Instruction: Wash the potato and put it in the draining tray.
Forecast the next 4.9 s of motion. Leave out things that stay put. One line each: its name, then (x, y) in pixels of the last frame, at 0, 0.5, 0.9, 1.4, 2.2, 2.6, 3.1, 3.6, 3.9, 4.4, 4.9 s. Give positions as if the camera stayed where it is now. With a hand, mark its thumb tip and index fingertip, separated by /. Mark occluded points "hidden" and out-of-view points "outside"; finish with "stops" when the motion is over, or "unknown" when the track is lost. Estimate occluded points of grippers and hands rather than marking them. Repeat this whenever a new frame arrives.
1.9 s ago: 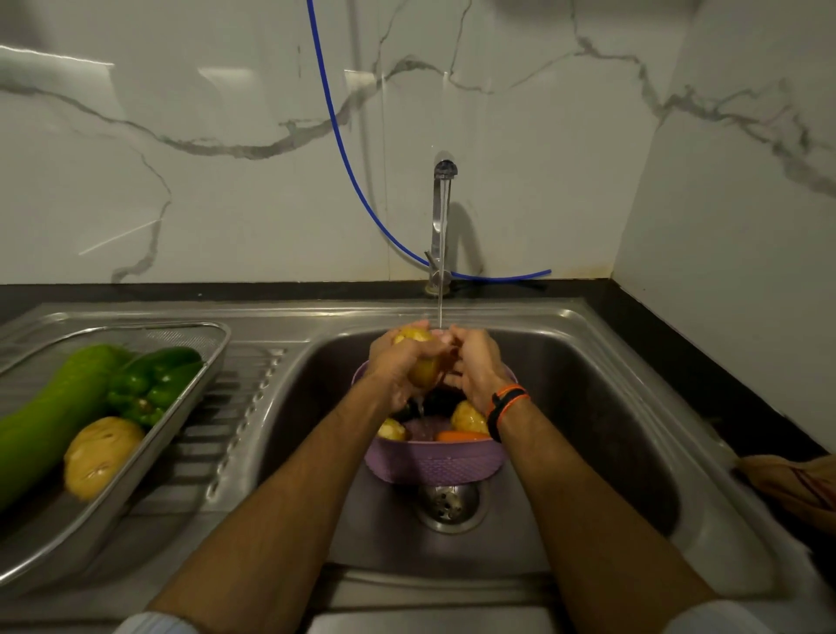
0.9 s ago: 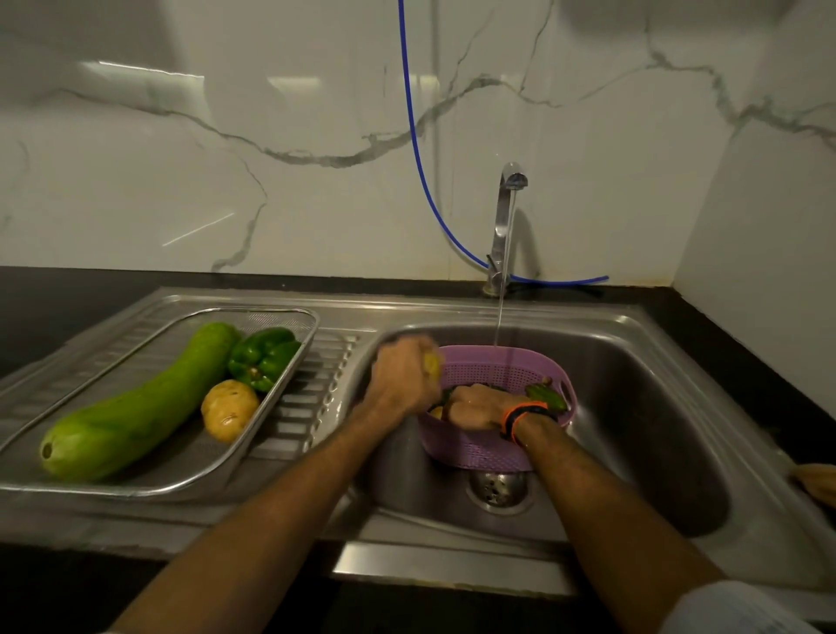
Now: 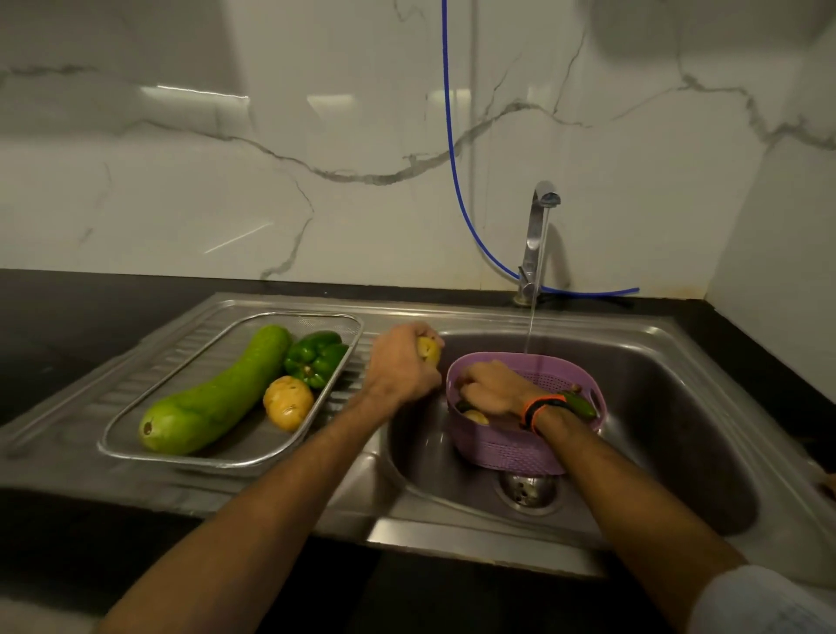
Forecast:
large round potato: (426, 350) (275, 360) (266, 427) (262, 434) stops
oval yellow potato: (551, 419) (551, 419) (551, 419) (551, 419) (551, 419) (540, 418) (542, 414) (531, 370) (527, 364) (523, 345) (522, 343)
left hand: (435, 377)/(438, 346) (303, 385)/(283, 358) (287, 435)/(276, 392) (311, 388)/(297, 347) (509, 414)/(495, 389) (513, 418)/(502, 388) (510, 415)/(500, 386) (508, 415)/(496, 388) (509, 358)/(507, 366) (507, 331)/(536, 341) (522, 329)/(534, 331)
right hand: (471, 395)/(460, 400) (327, 376)/(318, 357) (331, 389)/(320, 374) (372, 365)/(359, 348) (566, 408)/(558, 397) (533, 416)/(536, 393) (538, 411)/(539, 391) (527, 368)/(540, 352) (530, 351)/(528, 345) (534, 326)/(518, 329) (526, 318)/(518, 315)

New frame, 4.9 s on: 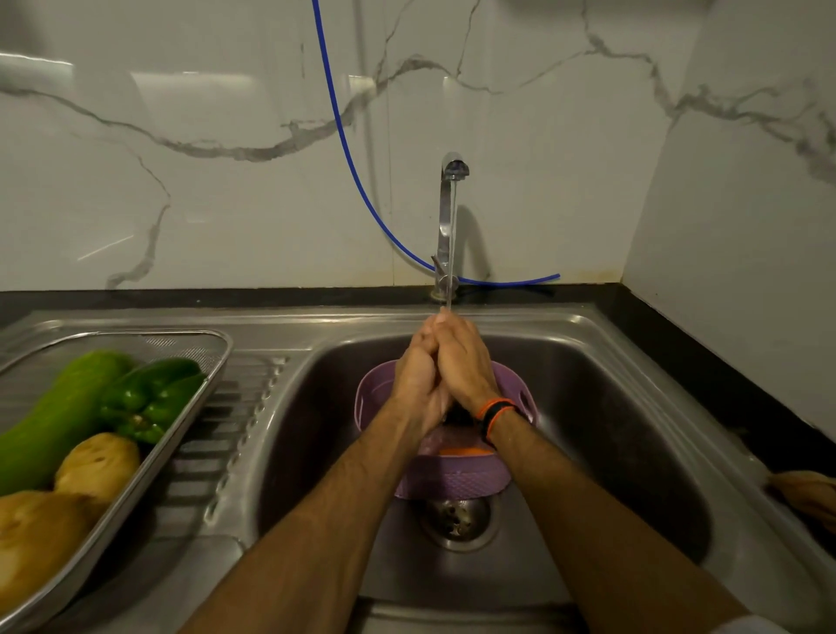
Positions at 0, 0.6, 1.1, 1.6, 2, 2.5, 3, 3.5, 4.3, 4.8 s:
right hand: (442, 317)/(434, 314) (429, 319)/(428, 304) (438, 313)/(425, 307) (439, 309)/(428, 303) (425, 314)/(424, 296) (438, 304)/(428, 297) (442, 310)/(435, 295) (444, 307)/(429, 307) (433, 319)/(444, 298) (448, 308)/(440, 295)

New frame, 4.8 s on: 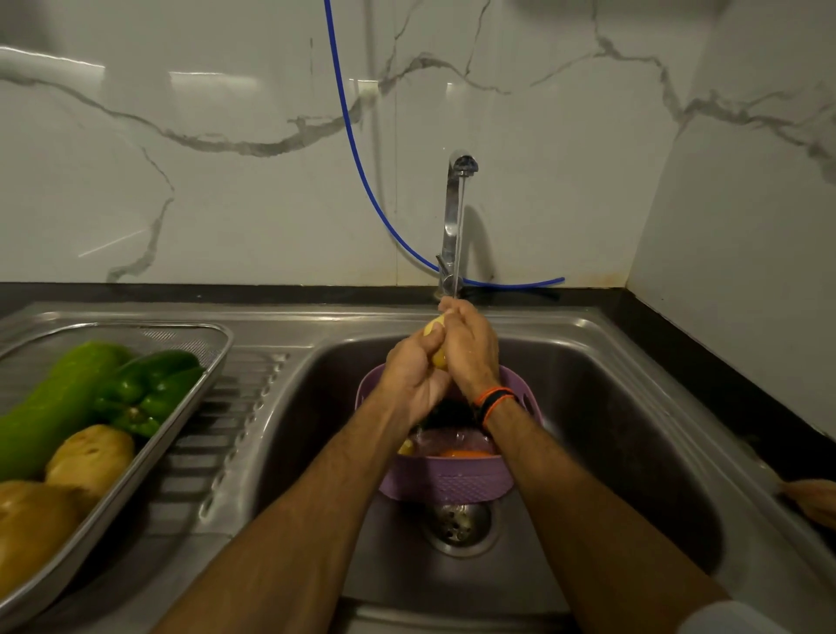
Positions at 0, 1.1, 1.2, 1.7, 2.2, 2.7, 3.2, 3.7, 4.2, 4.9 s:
left hand: (438, 332)/(448, 328) (432, 324)/(440, 309) (443, 329)/(448, 305) (445, 316)/(454, 307) (437, 317)/(447, 313) (430, 311)/(439, 312) (444, 335)/(438, 308) (439, 335)/(444, 326) (435, 332)/(433, 318) (438, 334)/(435, 311)
right hand: (453, 307)/(445, 294) (460, 316)/(457, 303) (458, 309)/(449, 304) (447, 305)/(454, 295) (431, 301)/(432, 300) (428, 306)/(441, 298) (438, 312)/(433, 316) (453, 318)/(451, 316) (440, 315)/(461, 306) (441, 310)/(444, 290)

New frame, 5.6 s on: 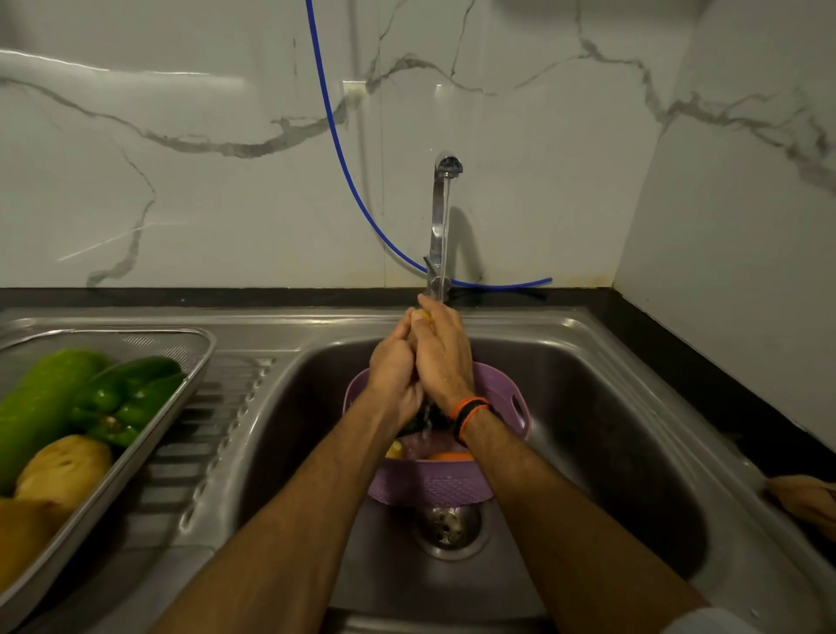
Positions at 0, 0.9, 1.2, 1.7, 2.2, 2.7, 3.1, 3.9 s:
oval yellow potato: (422, 332) (438, 337) (428, 337) (425, 331) (435, 332) (430, 334) (419, 333) (424, 336)
left hand: (422, 325)/(438, 315) (426, 335)/(424, 314) (426, 334)/(438, 335) (431, 335)/(431, 321) (423, 327)/(428, 317) (416, 335)/(421, 317) (423, 328)/(427, 312) (431, 338)/(427, 310)
right hand: (419, 311)/(416, 293) (425, 311)/(434, 299) (439, 308)/(427, 305) (432, 311)/(440, 292) (434, 313)/(449, 302) (435, 318)/(442, 306) (426, 307)/(433, 299) (426, 308)/(428, 306)

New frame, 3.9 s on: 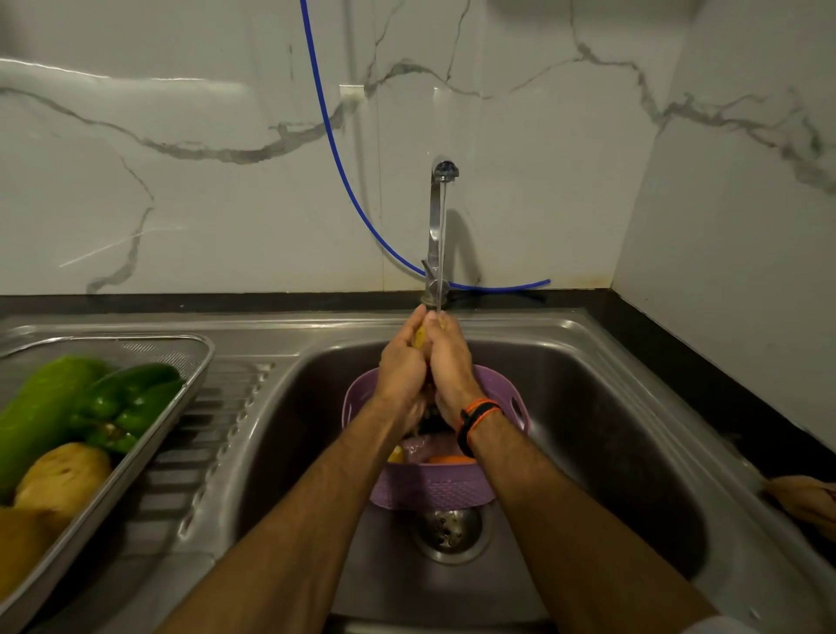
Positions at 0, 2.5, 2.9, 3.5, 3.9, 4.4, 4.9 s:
oval yellow potato: (422, 340) (432, 351) (428, 354) (384, 350) (349, 396) (346, 404) (354, 425)
left hand: (429, 341)/(425, 313) (419, 331)/(442, 329) (409, 330)/(445, 338) (399, 337)/(400, 337) (368, 402)/(358, 386) (366, 407)/(356, 389) (373, 432)/(359, 412)

